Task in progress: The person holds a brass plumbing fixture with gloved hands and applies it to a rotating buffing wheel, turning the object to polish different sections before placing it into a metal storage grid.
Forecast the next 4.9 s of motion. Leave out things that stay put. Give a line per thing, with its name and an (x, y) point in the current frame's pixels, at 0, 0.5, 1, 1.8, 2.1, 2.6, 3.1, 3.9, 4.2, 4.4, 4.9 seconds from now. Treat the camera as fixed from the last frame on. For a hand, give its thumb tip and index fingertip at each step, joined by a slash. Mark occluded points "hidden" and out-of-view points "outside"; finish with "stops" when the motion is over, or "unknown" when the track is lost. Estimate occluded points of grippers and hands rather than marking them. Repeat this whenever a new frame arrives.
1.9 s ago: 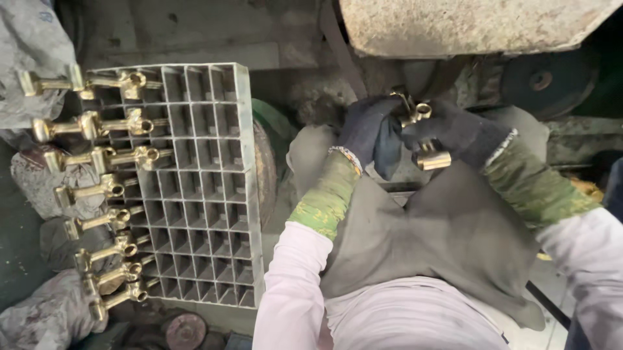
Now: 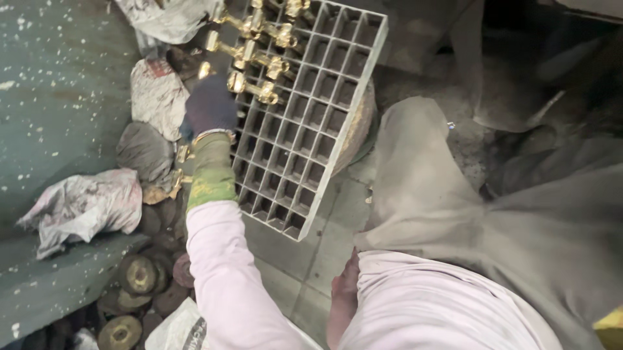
brass plumbing fixture: (205, 74) hidden hidden hidden hidden hidden hidden hidden hidden hidden (284, 123)
blue-gray rag: (187, 128) (375, 140) (431, 114) (445, 127) (452, 132) (460, 133) (447, 132) (429, 132) (476, 176) (479, 183) (485, 203)
left hand: (228, 96)/(223, 86) (411, 112)/(389, 87) (448, 116)/(433, 94) (469, 112)/(456, 107) (474, 113)/(464, 105) (477, 110)/(472, 97) (461, 111)/(461, 94) (452, 116)/(457, 93) (491, 153)/(495, 127) (513, 198)/(519, 167) (513, 174)/(518, 159)

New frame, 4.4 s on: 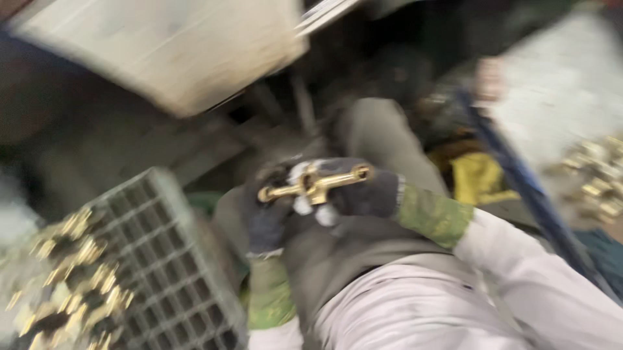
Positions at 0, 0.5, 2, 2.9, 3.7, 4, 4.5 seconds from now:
brass plumbing fixture: (312, 183) (257, 181) (254, 143) (234, 133) (295, 197) (269, 179) (272, 111)
blue-gray rag: (287, 193) (298, 203) (293, 169) (280, 157) (263, 204) (290, 204) (306, 163)
left hand: (292, 194)/(277, 173) (287, 174)/(284, 162) (273, 139)/(280, 133) (253, 134)/(259, 133) (266, 187)/(271, 168) (282, 173)/(282, 162) (283, 142)/(288, 146)
right hand: (313, 159)/(294, 175) (330, 116)/(320, 126) (324, 117)/(320, 106) (312, 101)/(314, 95) (322, 131)/(311, 171) (330, 119)/(323, 148) (335, 118)/(309, 99)

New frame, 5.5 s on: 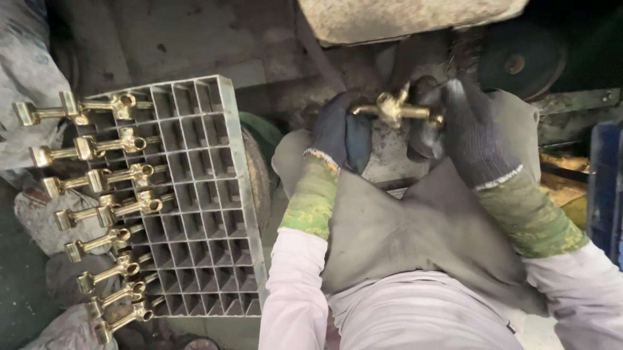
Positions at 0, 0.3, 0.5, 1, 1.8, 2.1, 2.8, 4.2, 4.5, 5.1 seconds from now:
brass plumbing fixture: (392, 110) (386, 99) (384, 97) (389, 113) (384, 97) (381, 101) (413, 98) (393, 109) (384, 95) (412, 117)
blue-gray rag: (358, 142) (358, 138) (355, 133) (353, 148) (359, 122) (358, 124) hidden (369, 101) (364, 112) (356, 180)
left hand: (359, 108)/(366, 96) (347, 89)/(356, 91) (341, 87)/(350, 92) (334, 95)/(344, 95) (367, 74)/(365, 72) (375, 93)/(373, 70) (427, 137)/(413, 129) (381, 58)/(370, 60) (370, 72)/(369, 71) (381, 148)/(381, 129)
right hand: (441, 115)/(446, 108) (420, 97)/(436, 72) (418, 96)/(425, 76) (439, 111)/(443, 84) (384, 137)/(379, 133) (389, 118)/(387, 119) (430, 58)/(427, 40) (390, 153)/(375, 123) (381, 135)/(379, 136) (459, 80)/(449, 67)

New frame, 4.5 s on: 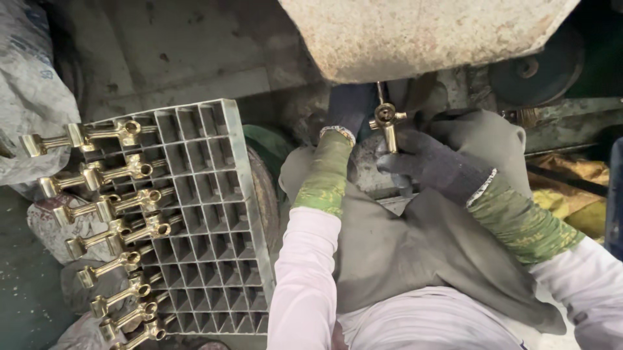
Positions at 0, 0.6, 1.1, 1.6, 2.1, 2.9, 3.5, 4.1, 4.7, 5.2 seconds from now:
brass plumbing fixture: (386, 115) (415, 153) (414, 111) (433, 153) (398, 131) (418, 140) (413, 114) (443, 192) (393, 122) (389, 128)
blue-gray rag: (364, 126) (357, 213) (398, 195) (385, 227) (373, 128) (363, 215) (392, 187) (379, 213) (367, 123) (358, 142)
left hand: (370, 86)/(369, 84) (383, 184)/(382, 162) (432, 160)/(419, 155) (396, 181)/(407, 166) (379, 77)/(373, 88) (386, 180)/(384, 172) (416, 141)/(414, 149) (407, 172)/(390, 168) (378, 74)/(375, 72) (357, 92)/(360, 97)
right hand: (383, 163)/(380, 162) (465, 120)/(455, 104) (419, 70)/(417, 57) (445, 120)/(440, 116) (403, 176)/(394, 165) (454, 91)/(447, 90) (407, 79)/(403, 68) (465, 137)/(442, 162) (394, 170)/(388, 158) (417, 144)/(410, 161)

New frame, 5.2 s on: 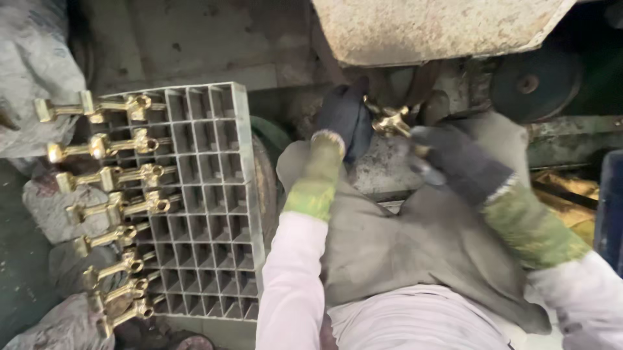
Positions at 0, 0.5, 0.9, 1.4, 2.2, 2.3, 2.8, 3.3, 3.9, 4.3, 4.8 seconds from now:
brass plumbing fixture: (390, 120) (420, 114) (411, 114) (409, 120) (399, 116) (400, 120) (442, 214) (433, 159) (426, 115) (426, 115) (446, 113)
blue-gray rag: (359, 134) (391, 190) (393, 179) (368, 153) (363, 153) (360, 155) (337, 217) (374, 181) (375, 146) (372, 148) (395, 144)
left hand: (361, 84)/(363, 91) (428, 160)/(413, 149) (415, 131)/(412, 143) (361, 107)/(366, 114) (350, 103)/(355, 110) (346, 102)/(355, 103) (338, 188)/(312, 162) (384, 137)/(378, 128) (376, 119)/(371, 91) (360, 95)/(368, 97) (377, 98)/(381, 92)
right hand: (417, 134)/(409, 151) (433, 77)/(433, 53) (421, 90)/(413, 67) (437, 115)/(451, 88) (429, 112)/(438, 86) (430, 117)/(437, 88) (521, 226)/(503, 201) (481, 158)/(479, 145) (457, 104)/(461, 103) (465, 104)/(464, 107) (482, 97)/(487, 94)

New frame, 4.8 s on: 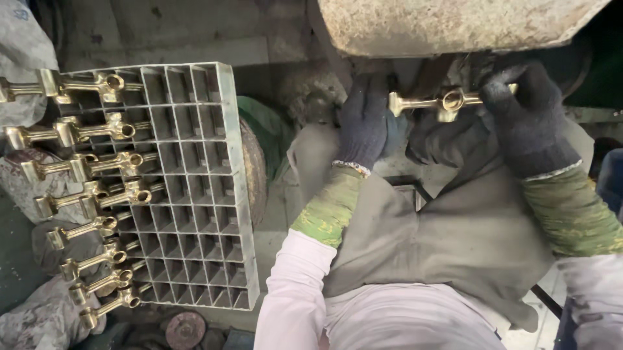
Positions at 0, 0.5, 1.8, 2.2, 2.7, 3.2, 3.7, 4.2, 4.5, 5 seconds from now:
brass plumbing fixture: (450, 102) (449, 96) (438, 99) (427, 101) (447, 98) (450, 100) (450, 115) (405, 122) (393, 97) (386, 102)
blue-gray rag: (394, 133) (401, 135) (380, 134) (371, 139) (390, 131) (401, 139) (385, 151) (350, 155) (349, 133) (338, 146)
left hand: (378, 84)/(382, 78) (376, 85)/(401, 104) (375, 89)/(376, 77) (360, 79)/(372, 85) (377, 83)/(376, 73) (390, 96)/(399, 96) (378, 95)/(391, 105) (348, 111)/(347, 104) (338, 86)/(343, 89) (325, 93)/(341, 100)
right hand: (488, 85)/(493, 82) (479, 103)/(461, 93) (470, 85)/(475, 84) (459, 92)/(450, 92) (482, 95)/(493, 94) (489, 79)/(470, 83) (490, 102)/(484, 111) (463, 134)/(460, 108) (447, 92)/(441, 84) (443, 83)/(441, 92)

